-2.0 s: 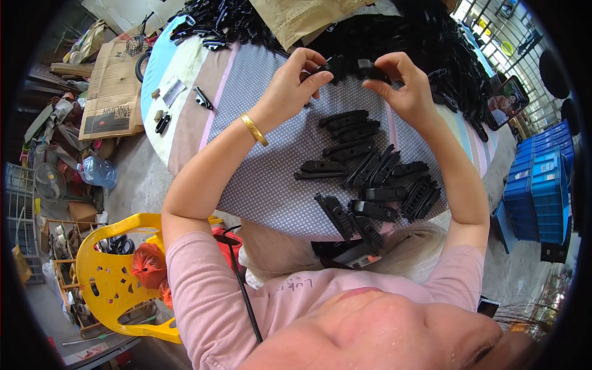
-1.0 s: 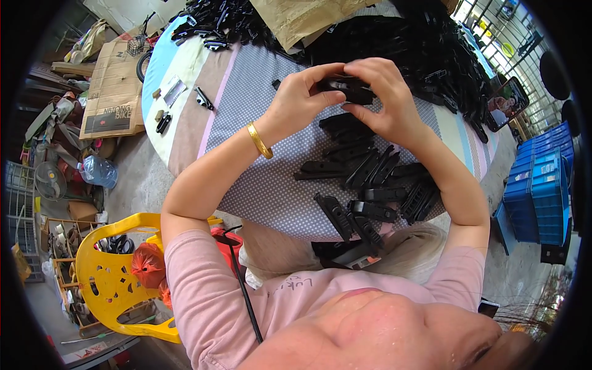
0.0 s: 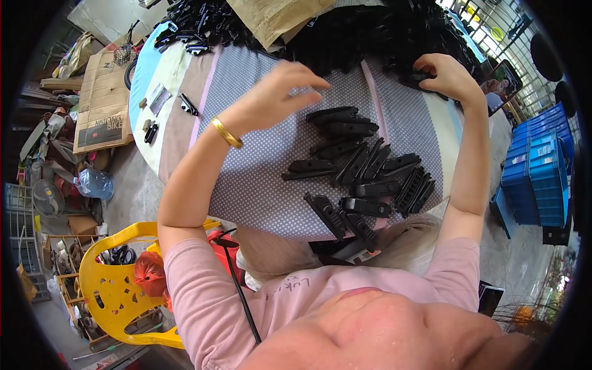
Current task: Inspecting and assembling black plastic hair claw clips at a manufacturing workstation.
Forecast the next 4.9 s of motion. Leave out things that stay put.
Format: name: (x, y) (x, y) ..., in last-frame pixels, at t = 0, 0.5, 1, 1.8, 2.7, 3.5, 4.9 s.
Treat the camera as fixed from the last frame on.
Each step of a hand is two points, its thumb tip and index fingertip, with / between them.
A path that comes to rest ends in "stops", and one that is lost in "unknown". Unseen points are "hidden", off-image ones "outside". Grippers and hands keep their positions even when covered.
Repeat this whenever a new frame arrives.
black plastic hair clip: hidden (305, 80) (325, 72) (328, 77) (325, 93) (333, 89) (333, 89)
black plastic clip half: (421, 76) (362, 63) (337, 71) hidden hidden hidden hidden
black plastic hair clip: hidden hidden hidden hidden hidden (291, 71) (320, 78)
left hand: (313, 104)/(323, 92) (305, 91)/(300, 76) (319, 85)/(319, 67) (323, 90)/(319, 63) (324, 99)/(323, 84) (292, 76)/(291, 65) (321, 94)/(319, 74)
right hand: (421, 78)/(419, 66) (369, 65)/(362, 40) (343, 84)/(335, 68) (336, 89)/(329, 69) (365, 73)/(361, 62) (359, 75)/(353, 55) (336, 97)/(331, 65)

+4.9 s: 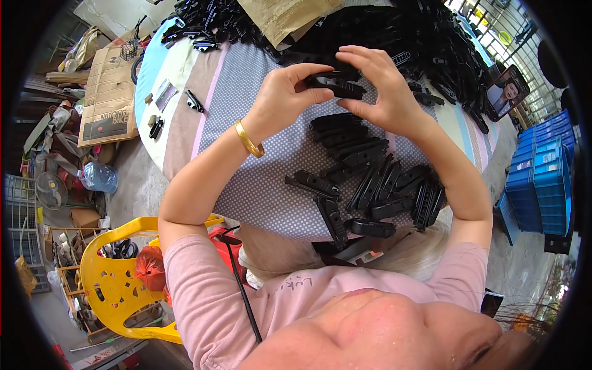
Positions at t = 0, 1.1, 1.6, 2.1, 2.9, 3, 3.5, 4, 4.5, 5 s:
black plastic hair clip: (331, 78) (362, 133) (362, 133) (362, 133) (362, 133) (362, 133) (362, 133) hidden hidden hidden
black plastic hair clip: hidden (313, 70) (310, 75) (318, 75) (341, 83) (341, 87) (347, 105) (365, 131) stops
black plastic clip half: hidden (393, 73) (373, 68) (358, 76) hidden hidden hidden hidden hidden hidden
black plastic hair clip: hidden hidden hidden hidden hidden hidden hidden (300, 79) (315, 75) (325, 86)
left hand: (332, 94)/(330, 73) (304, 80)/(321, 66) (298, 81)/(314, 73) (321, 78)/(317, 71) (334, 93)/(336, 67) (330, 97)/(336, 71) (343, 118)/(345, 96) (293, 79)/(300, 66) (324, 80)/(321, 61) (329, 94)/(332, 79)
right hand: (346, 97)/(343, 65) (402, 78)/(400, 66) (372, 81)/(364, 54) (361, 83)/(354, 63) (347, 96)/(352, 61) (349, 105)/(349, 70) (382, 98)/(375, 65) (390, 91)/(387, 76) (401, 65)/(399, 53) (423, 73)/(415, 62)

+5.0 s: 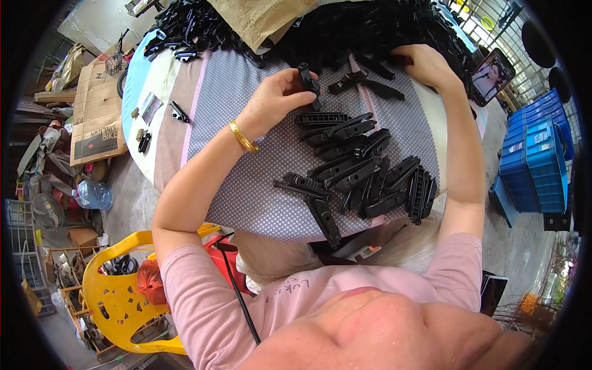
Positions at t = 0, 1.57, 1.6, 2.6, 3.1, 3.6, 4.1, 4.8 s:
black plastic hair clip: (309, 86) (329, 80) (329, 81) (323, 114) stops
black plastic hair clip: hidden hidden hidden (316, 86) (305, 65) (309, 75) (319, 87) (318, 79)
black plastic clip half: hidden hidden hidden hidden (413, 52) (342, 67) hidden hidden
left hand: (312, 94)/(314, 78) (319, 93)/(320, 66) (320, 93)/(321, 67) (304, 88)/(314, 78) (306, 76)/(298, 62) (302, 70)/(312, 69) (327, 97)/(319, 73) (320, 92)/(314, 65)
right hand: (406, 64)/(397, 54) (336, 99)/(335, 71) (336, 99)/(335, 72) (419, 47)/(419, 38) (410, 61)/(411, 49) (343, 74)/(334, 47) (329, 97)/(322, 73) (332, 90)/(332, 76)

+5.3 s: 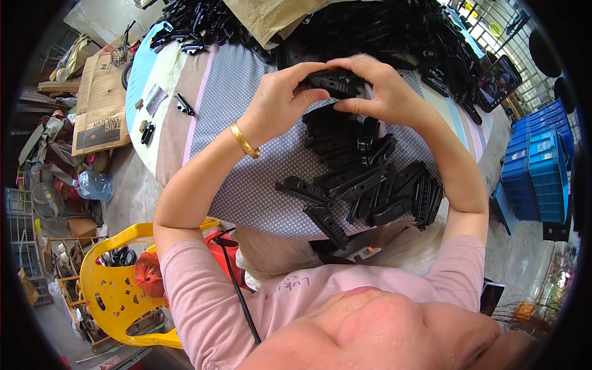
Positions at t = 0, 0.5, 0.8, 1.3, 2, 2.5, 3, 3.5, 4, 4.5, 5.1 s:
black plastic hair clip: (333, 83) (338, 85) (346, 118) (351, 130) stops
black plastic hair clip: hidden hidden (359, 80) (351, 75) (333, 61) (334, 59) (339, 72) (349, 60) (357, 67) (364, 113) (364, 113)
black plastic clip half: hidden hidden hidden hidden (441, 66) (363, 52) (363, 69) hidden hidden hidden hidden
black plastic hair clip: hidden hidden hidden hidden hidden hidden hidden hidden hidden (384, 95) (337, 51)
black plastic clip half: hidden hidden hidden hidden hidden hidden hidden hidden hidden (411, 82) (362, 50)
left hand: (325, 94)/(325, 69) (331, 103)/(333, 79) (335, 129)/(341, 111) (345, 84)/(349, 66) (349, 69)/(327, 53) (346, 75)/(332, 52) (339, 82)/(340, 63) (347, 75)/(341, 47) (351, 78)/(354, 54) (378, 100)/(379, 90) (344, 62)/(337, 48)
right hand: (339, 104)/(336, 62) (349, 93)/(348, 72) (406, 65)/(410, 53) (388, 70)/(389, 60) (444, 72)/(442, 59) (371, 55)/(362, 39) (353, 72)/(347, 63) (358, 70)/(359, 42) (366, 79)/(363, 56) (420, 94)/(419, 79) (365, 57)/(363, 34)

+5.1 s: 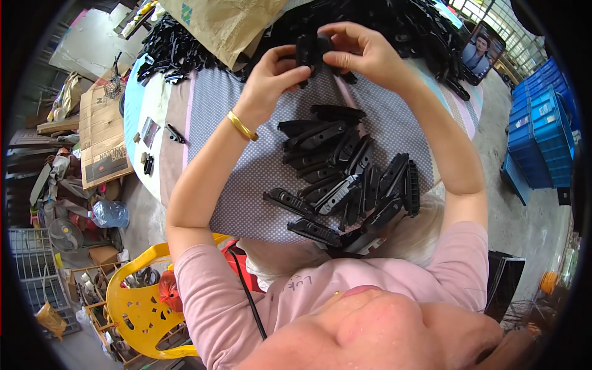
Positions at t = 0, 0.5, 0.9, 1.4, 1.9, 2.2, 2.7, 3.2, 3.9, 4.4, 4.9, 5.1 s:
black plastic hair clip: (304, 55) (317, 62) (315, 67) (314, 71) (331, 102) stops
black plastic hair clip: hidden hidden hidden hidden (344, 71) (345, 74) (301, 59) (309, 66) (313, 58) (323, 64) (321, 59) (328, 80)
black plastic clip half: hidden hidden hidden hidden hidden (359, 56) (323, 60) (329, 47) hidden hidden hidden hidden
left hand: (308, 68)/(301, 54) (311, 74)/(305, 56) (309, 73)/(300, 60) (313, 78)/(307, 66) (323, 88)/(330, 72) (326, 77)/(343, 65) (315, 72)/(314, 57) (312, 76)/(314, 58) (318, 69)/(312, 50) (317, 70)/(316, 51) (315, 67)/(314, 45) (326, 85)/(327, 69)
right hand: (327, 58)/(322, 35) (317, 77)/(313, 53) (313, 88)/(315, 65) (327, 80)/(330, 68) (420, 55)/(427, 47) (372, 65)/(362, 41) (330, 74)/(314, 43) (325, 59)/(322, 45) (326, 63)/(321, 45) (329, 85)/(322, 58) (326, 77)/(326, 58) (353, 53)/(345, 41)

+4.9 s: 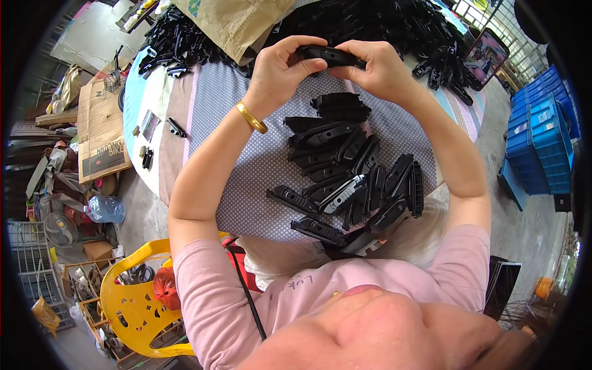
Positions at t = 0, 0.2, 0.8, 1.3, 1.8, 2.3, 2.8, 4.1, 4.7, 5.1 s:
black plastic hair clip: (330, 56) (336, 78) (350, 114) (350, 114) (350, 114) (350, 114) (350, 114) hidden hidden hidden
black plastic hair clip: hidden hidden (319, 68) (318, 60) (321, 53) (331, 62) (336, 84) (343, 111) stops
black plastic clip half: hidden hidden (376, 50) (346, 53) hidden hidden hidden hidden hidden hidden
black plastic hair clip: hidden hidden hidden hidden hidden hidden hidden (308, 65) (320, 63) (319, 57)
left hand: (324, 64)/(324, 43) (334, 83)/(334, 67) (317, 76)/(314, 57) (327, 70)/(324, 51) (324, 65)/(316, 40) (321, 71)/(323, 47) (327, 92)/(332, 71) (307, 76)/(304, 59) (319, 73)/(316, 48) (323, 69)/(321, 51)
right hand: (334, 75)/(334, 57) (361, 52)/(353, 41) (377, 57)/(369, 38) (342, 61)/(335, 47) (335, 55)/(329, 45) (335, 79)/(335, 51) (362, 55)/(359, 34) (339, 44)/(345, 31) (333, 69)/(320, 50) (334, 68)/(319, 48)

